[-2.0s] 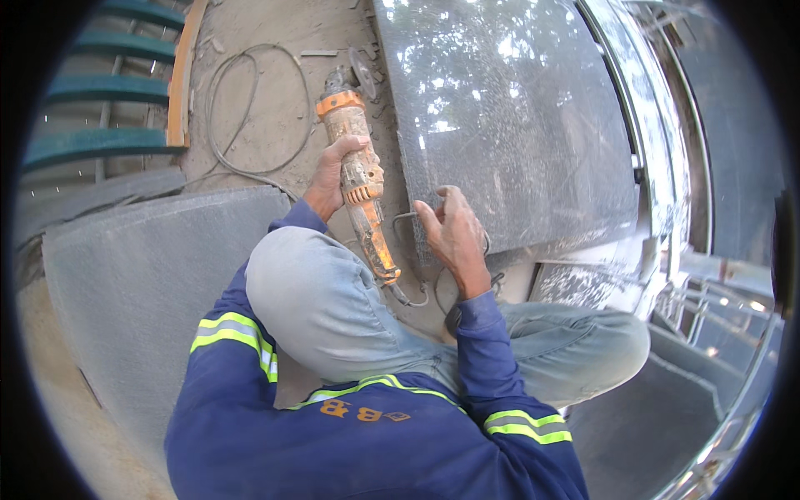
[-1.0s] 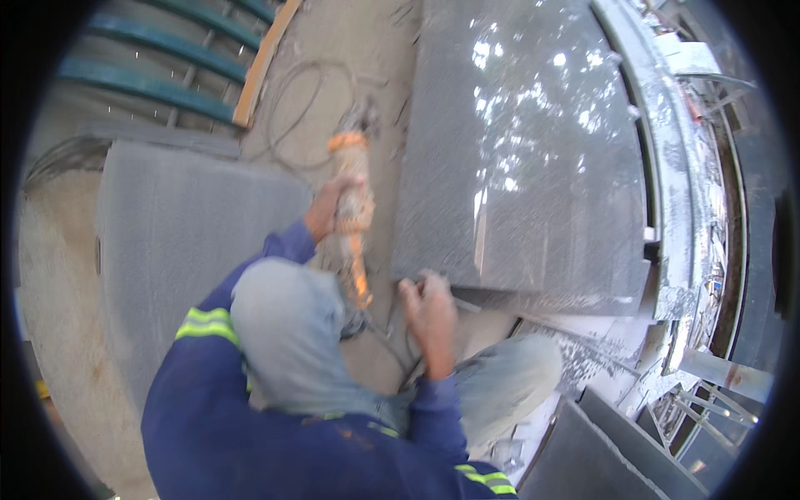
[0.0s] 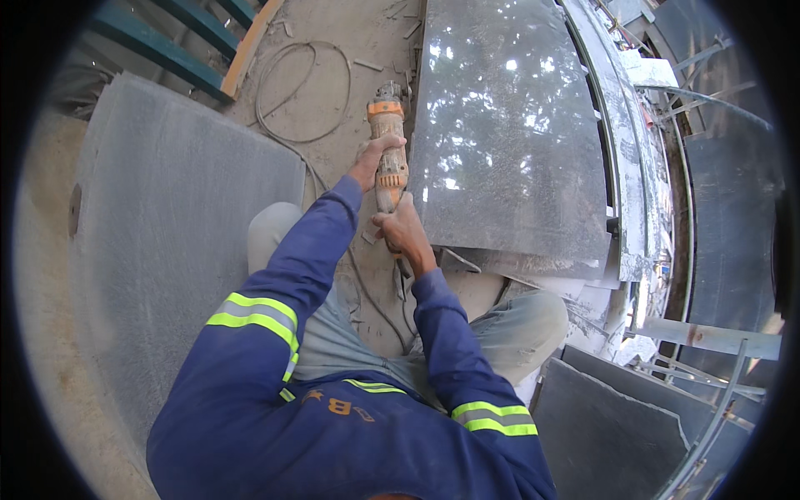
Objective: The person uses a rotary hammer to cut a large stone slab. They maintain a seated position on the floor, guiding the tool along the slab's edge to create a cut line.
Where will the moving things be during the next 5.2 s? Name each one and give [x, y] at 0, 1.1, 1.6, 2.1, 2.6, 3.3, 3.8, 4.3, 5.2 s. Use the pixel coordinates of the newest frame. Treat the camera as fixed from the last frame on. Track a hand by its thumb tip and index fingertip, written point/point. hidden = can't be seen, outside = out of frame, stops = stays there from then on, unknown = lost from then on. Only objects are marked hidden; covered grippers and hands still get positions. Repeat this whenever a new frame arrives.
right hand: [374, 210]/[394, 201] [378, 194]/[399, 188] stops

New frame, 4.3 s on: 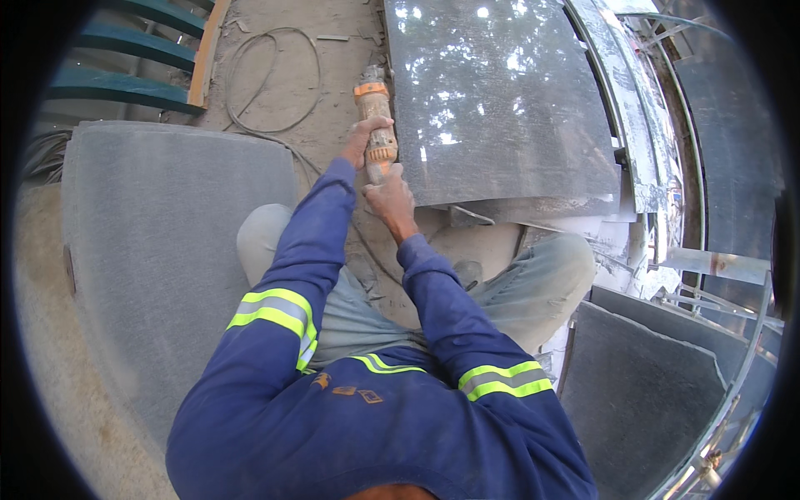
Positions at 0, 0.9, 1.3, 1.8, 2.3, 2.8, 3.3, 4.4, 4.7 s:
right hand: [371, 187]/[391, 175] [367, 200]/[387, 189] [365, 191]/[386, 181] [365, 199]/[384, 188] [364, 192]/[384, 181] [363, 201]/[383, 189] [364, 193]/[383, 183] [363, 196]/[381, 186] [364, 200]/[382, 190]

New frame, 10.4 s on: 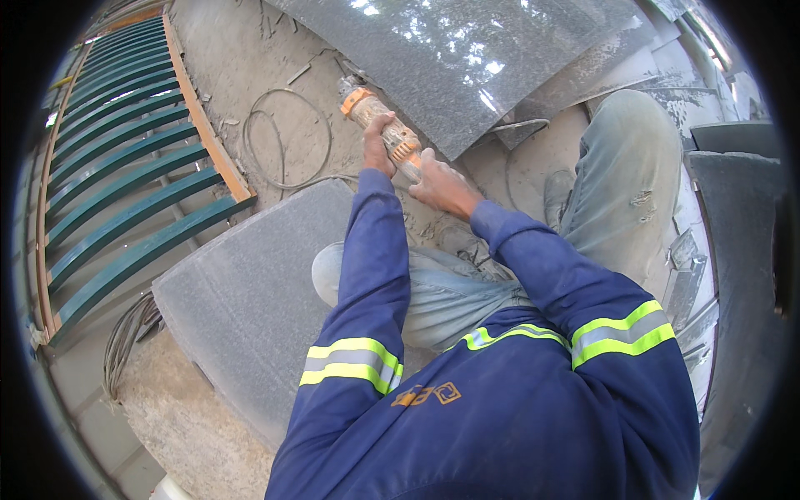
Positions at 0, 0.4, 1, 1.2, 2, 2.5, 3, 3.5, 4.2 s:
orange dusty angle grinder: [391, 132] [394, 135] [393, 134] [397, 139] [395, 138] [405, 145] [395, 145] [392, 130] [398, 142]
left hand: [390, 114]/[395, 117] [392, 118]/[396, 121] [391, 116]/[396, 119] [392, 121]/[396, 123] [390, 118]/[394, 120] [401, 128]/[404, 130] [396, 123]/[400, 127] [390, 112]/[394, 115] [395, 123]/[398, 124]
right hand: [418, 188]/[427, 167] [421, 193]/[431, 173] [420, 191]/[430, 170] [421, 198]/[433, 176] [418, 191]/[430, 171] [427, 202]/[442, 183] [417, 204]/[432, 184] [415, 185]/[428, 165] [423, 198]/[434, 178]

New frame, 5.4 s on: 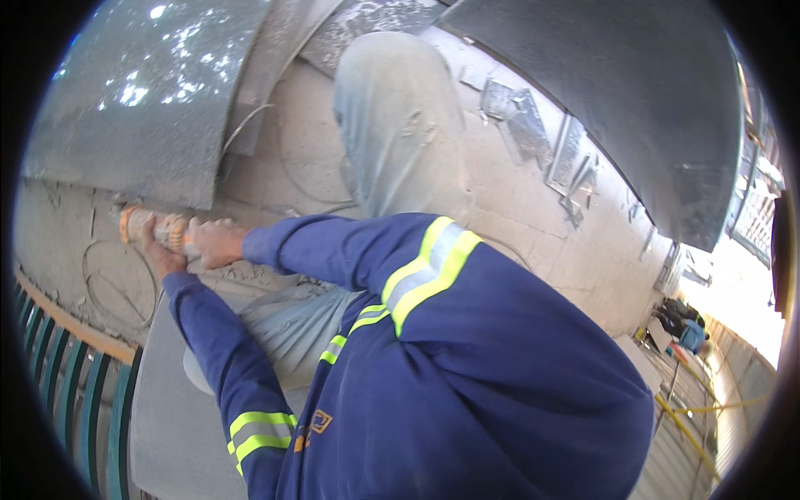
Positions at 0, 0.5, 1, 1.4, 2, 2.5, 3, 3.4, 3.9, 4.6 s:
right hand: [210, 258]/[204, 232] [222, 259]/[219, 231] [216, 257]/[214, 233] [219, 260]/[215, 235] [218, 258]/[215, 234] [222, 260]/[219, 235] [223, 260]/[220, 237] [220, 258]/[215, 234] [227, 260]/[223, 238] [228, 262]/[224, 238]

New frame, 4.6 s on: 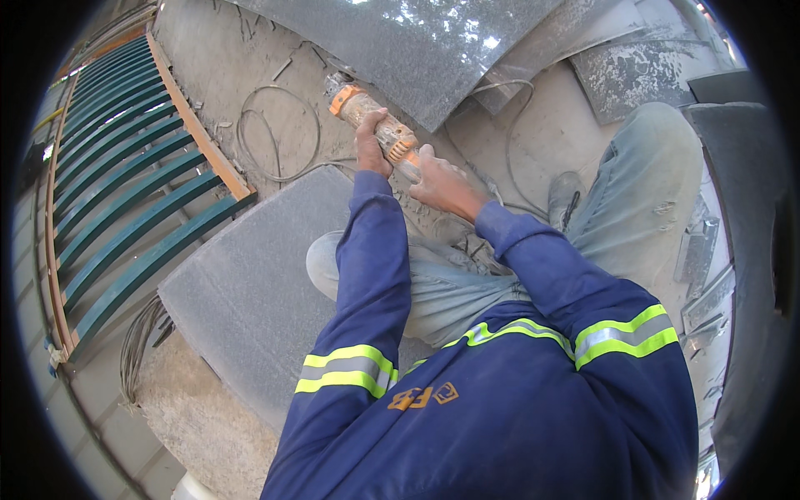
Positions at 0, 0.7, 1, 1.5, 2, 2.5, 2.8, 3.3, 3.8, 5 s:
orange dusty angle grinder: [386, 131] [377, 126] [377, 128] [364, 121] [368, 123] [377, 120] [386, 118] [392, 132] stops
left hand: [380, 110]/[383, 113] [371, 105]/[374, 108] [370, 108]/[376, 112] [358, 100]/[368, 105] [363, 105]/[373, 108] [369, 105]/[379, 110] [379, 111]/[378, 101] [387, 114]/[393, 115] [383, 110]/[388, 113] [383, 109]/[387, 110]
right hand: [419, 186]/[427, 163] [408, 176]/[416, 154] [407, 182]/[417, 159] [393, 179]/[400, 153] [398, 183]/[408, 146] [404, 184]/[407, 153] [407, 173]/[416, 152] [424, 188]/[434, 166] [419, 183]/[430, 161] [420, 181]/[428, 158]

